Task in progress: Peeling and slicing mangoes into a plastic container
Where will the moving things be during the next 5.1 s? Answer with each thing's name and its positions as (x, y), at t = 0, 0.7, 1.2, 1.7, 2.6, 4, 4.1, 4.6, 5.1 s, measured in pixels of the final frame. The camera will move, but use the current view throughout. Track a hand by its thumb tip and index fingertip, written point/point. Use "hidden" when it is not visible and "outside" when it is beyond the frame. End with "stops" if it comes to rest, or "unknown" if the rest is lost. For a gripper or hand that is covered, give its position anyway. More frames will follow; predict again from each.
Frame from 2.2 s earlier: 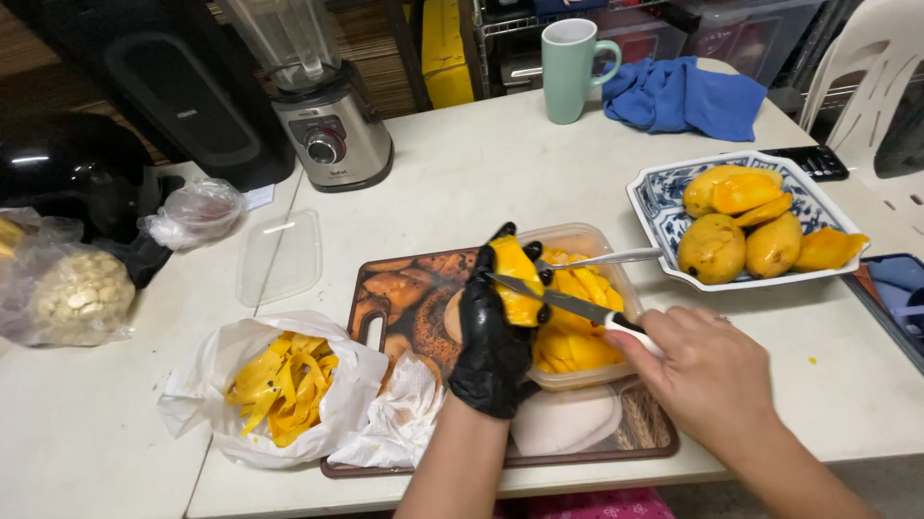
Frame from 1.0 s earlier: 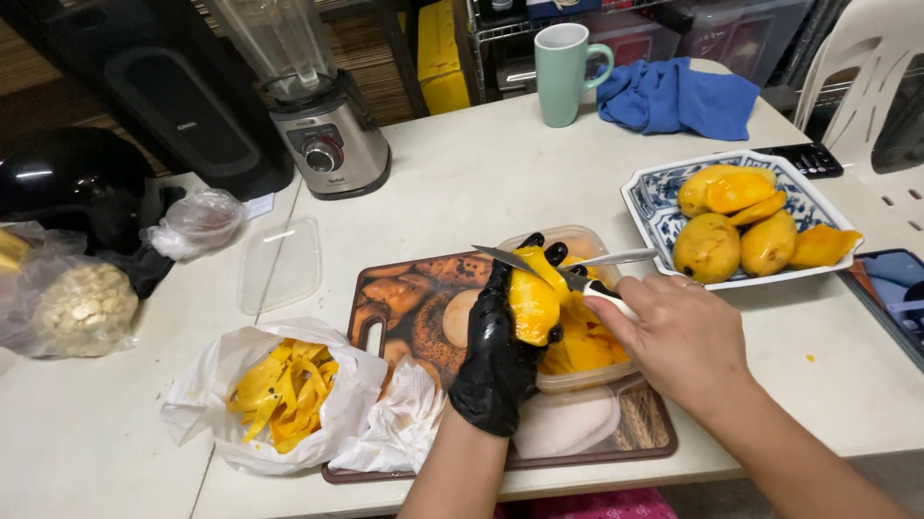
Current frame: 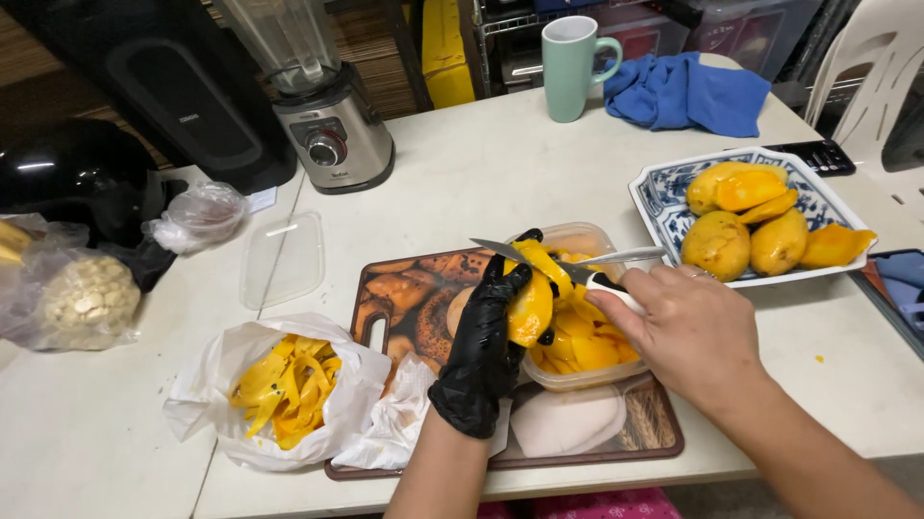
knife with black and white handle: (572, 272) (583, 263) (601, 258) (592, 297) (578, 341) (550, 314) (549, 317) (551, 309) (570, 292)
peeled mango piece: (530, 300) (539, 306) (513, 296) (509, 283) (508, 284) (506, 287) (501, 287) (507, 292) (527, 310)
left hand: (525, 271)/(531, 234) (523, 263)/(532, 254) (485, 255)/(534, 260) (482, 258)/(527, 242) (482, 249)/(502, 221) (485, 264)/(502, 234) (485, 262)/(501, 233) (482, 268)/(502, 239) (517, 271)/(531, 259)
right hand: (597, 299)/(638, 303) (610, 290)/(642, 292) (616, 281)/(664, 268) (625, 333)/(626, 309) (614, 378)/(625, 363) (580, 346)/(607, 348) (580, 348)/(611, 351) (584, 345)/(614, 348) (602, 316)/(625, 325)

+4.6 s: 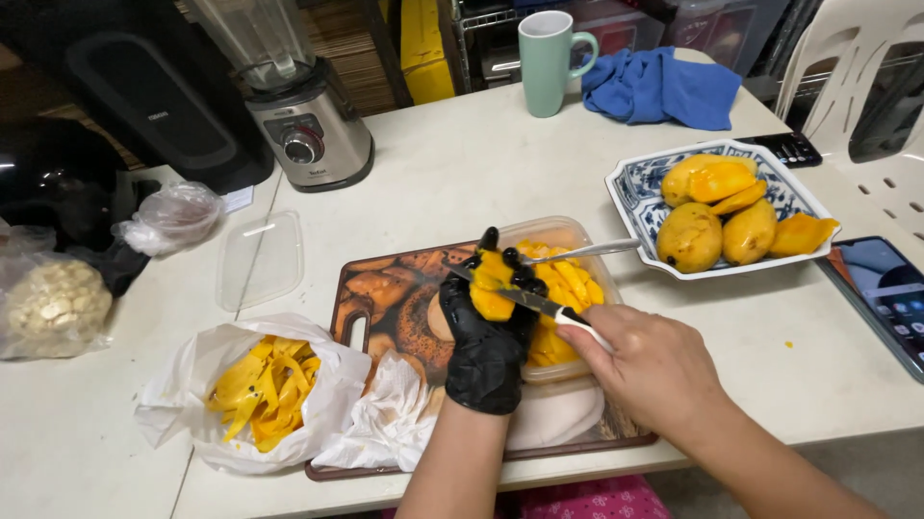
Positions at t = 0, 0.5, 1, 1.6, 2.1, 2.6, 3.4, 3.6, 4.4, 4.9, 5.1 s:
knife with black and white handle: (534, 301) (552, 284) (599, 278) (740, 274) (837, 229) (909, 206) (894, 219) (791, 218) (681, 228) stops
peeled mango piece: (492, 285) (512, 303) (473, 328) (541, 254) (671, 157) (654, 213) stops
yellow unpeeled mango: (683, 179) (683, 179) (683, 179) (683, 179) (683, 179) (707, 175) (700, 144) (635, 132) (334, 276) (438, 337) (442, 335)
left hand: (466, 263)/(486, 232) (501, 264)/(515, 252) (480, 326)/(490, 265) (580, 247)/(573, 215) (754, 140)/(722, 123) (779, 136)/(743, 119) (747, 146)/(708, 122) (698, 116)/(669, 92) (305, 291)/(313, 259) (392, 329)/(397, 315) (408, 324)/(407, 308)
right hand: (568, 336)/(597, 338) (585, 307)/(608, 315) (651, 314)/(645, 278) (751, 327)/(746, 291) (826, 296)/(830, 266) (881, 277)/(886, 253) (887, 292)/(902, 270) (783, 279)/(806, 272) (593, 334)/(605, 301) (604, 291)/(604, 266) (671, 288)/(679, 272)

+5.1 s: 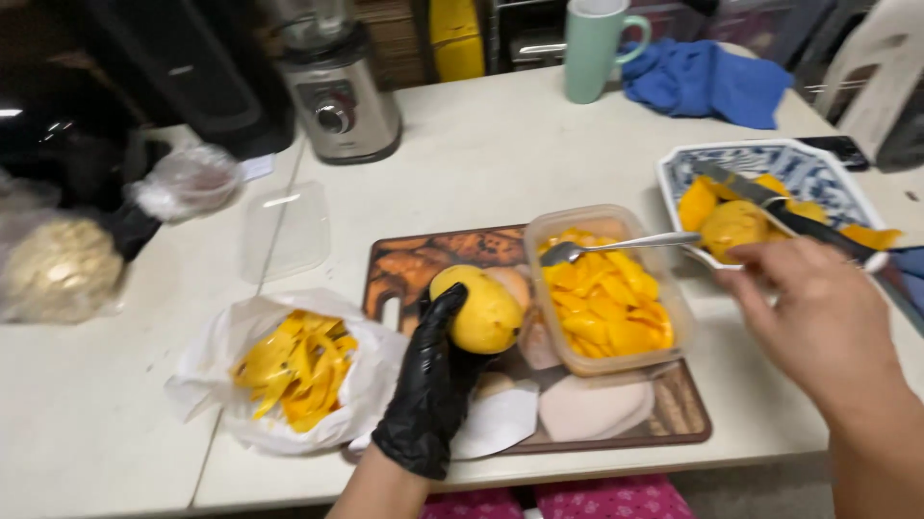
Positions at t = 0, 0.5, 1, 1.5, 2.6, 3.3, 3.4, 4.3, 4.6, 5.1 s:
knife with black and white handle: (780, 211) (771, 200) (697, 271) (580, 383) (598, 370) (577, 362) (577, 359) (551, 377) (551, 377) (546, 367)
yellow unpeeled mango: (476, 308) (471, 309) (465, 336) (459, 320) (479, 325) (486, 327) (486, 325) (480, 320) stops
left hand: (463, 291)/(456, 276) (486, 311)/(448, 267) (472, 371)/(480, 297) (481, 368)/(482, 299) (495, 365)/(481, 298) (502, 362)/(484, 295) (501, 361)/(483, 294) (502, 344)/(478, 295) (501, 341)/(476, 301) (506, 336)/(478, 297)
right hand: (734, 271)/(742, 254) (790, 238)/(806, 194) unknown

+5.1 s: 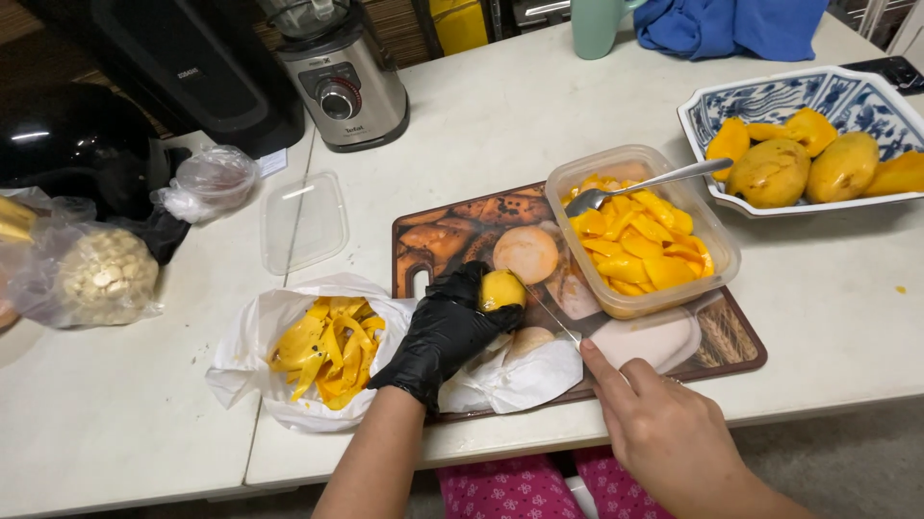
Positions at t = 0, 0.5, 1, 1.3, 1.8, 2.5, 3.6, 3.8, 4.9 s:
knife with black and white handle: (566, 330) (549, 299) (554, 304) (545, 295) (557, 306) (564, 307) (558, 305) (555, 308) (612, 360)
yellow unpeeled mango: (500, 293) (504, 297) (511, 298) (512, 296) (512, 296) (511, 295) (511, 293) (508, 295) (465, 269)
left hand: (526, 306)/(495, 269) (524, 313)/(495, 268) (525, 318)/(500, 268) (527, 316)/(503, 271) (531, 317)/(508, 279) (539, 316)/(522, 287) (534, 306)/(514, 284) (528, 303)/(514, 282) (482, 275)/(463, 251)
right hand: (603, 398)/(587, 345) (580, 349)/(561, 298) (599, 353)/(568, 299) (599, 347)/(561, 293) (614, 369)/(575, 309) (595, 347)/(582, 292) (615, 374)/(575, 311) (599, 364)/(567, 310) (649, 407)/(618, 345)

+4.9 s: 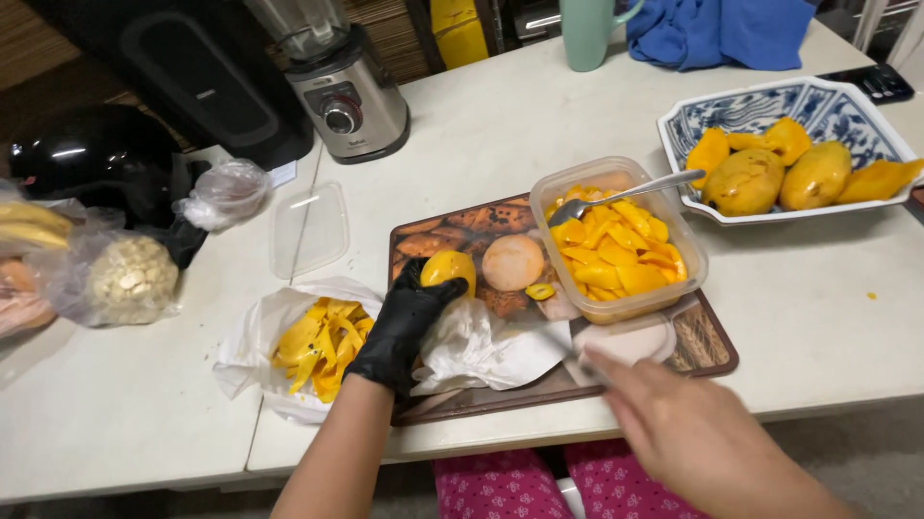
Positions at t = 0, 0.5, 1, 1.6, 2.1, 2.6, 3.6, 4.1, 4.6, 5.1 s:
knife with black and white handle: (580, 360) (572, 376) (622, 332) (547, 305) (515, 286) (516, 292) (502, 298) (499, 294) (492, 294) (480, 291)
yellow unpeeled mango: (448, 274) (361, 250) (445, 274) (469, 276) (458, 282) (460, 280) (457, 279) stops
left hand: (462, 280)/(447, 258) (346, 238)/(348, 236) (472, 277)/(421, 251) (488, 297)/(450, 251) (478, 299)/(442, 265) (482, 295)/(446, 264) (479, 295)/(442, 264) (475, 296)/(439, 268) stops
right hand: (613, 405)/(586, 347) (624, 423)/(587, 373) (665, 387)/(650, 334) (577, 341)/(560, 299) (558, 322)/(533, 277) (555, 323)/(533, 284) (532, 333)/(516, 293) (532, 335)/(519, 292) (526, 332)/(509, 290) (511, 331)/(500, 290)

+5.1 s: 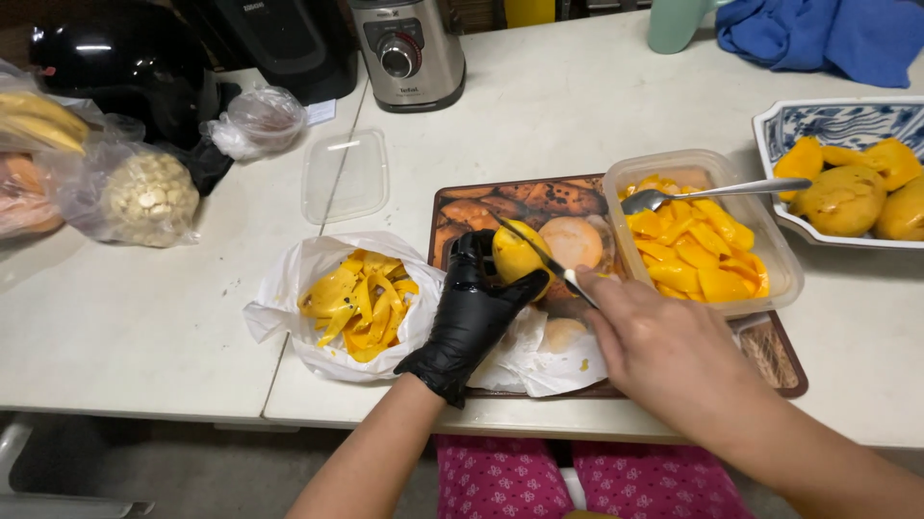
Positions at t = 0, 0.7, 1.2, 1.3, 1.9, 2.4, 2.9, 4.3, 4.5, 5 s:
knife with black and white handle: (560, 271) (568, 283) (555, 273) (558, 274) (570, 281) (564, 282) (551, 289) (658, 340) (710, 353) (729, 384)
yellow unpeeled mango: (520, 255) (519, 256) (515, 253) (517, 252) (521, 252) (518, 254) (515, 258) (519, 230) (521, 260) (510, 262)
left hand: (542, 277)/(504, 241) (543, 273)/(507, 241) (530, 269)/(501, 238) (530, 268)/(499, 238) (536, 266)/(505, 238) (538, 266)/(507, 234) (532, 272)/(496, 231) (540, 237)/(511, 195) (541, 274)/(529, 243) (604, 274)/(597, 240)
right hand: (590, 320)/(583, 274) (596, 329)/(587, 287) (583, 320)/(574, 273) (587, 322)/(578, 275) (600, 325)/(590, 279) (587, 319)/(574, 288) (576, 328)/(562, 295) (703, 382)/(681, 334) (755, 403)/(728, 348) (777, 440)/(753, 371)

